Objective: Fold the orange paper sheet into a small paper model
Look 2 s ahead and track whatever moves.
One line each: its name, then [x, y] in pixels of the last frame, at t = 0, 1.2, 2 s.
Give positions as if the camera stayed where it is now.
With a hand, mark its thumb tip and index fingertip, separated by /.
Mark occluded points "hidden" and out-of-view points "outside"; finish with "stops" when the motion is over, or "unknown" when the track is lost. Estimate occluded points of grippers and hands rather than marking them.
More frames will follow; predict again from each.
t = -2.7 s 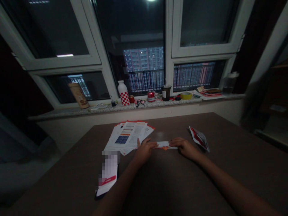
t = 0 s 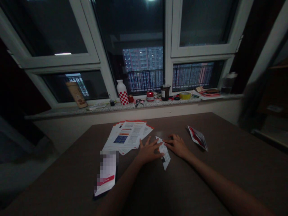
right hand: [165, 144]/[163, 141] [168, 157]/[164, 142] [168, 153]/[164, 146]

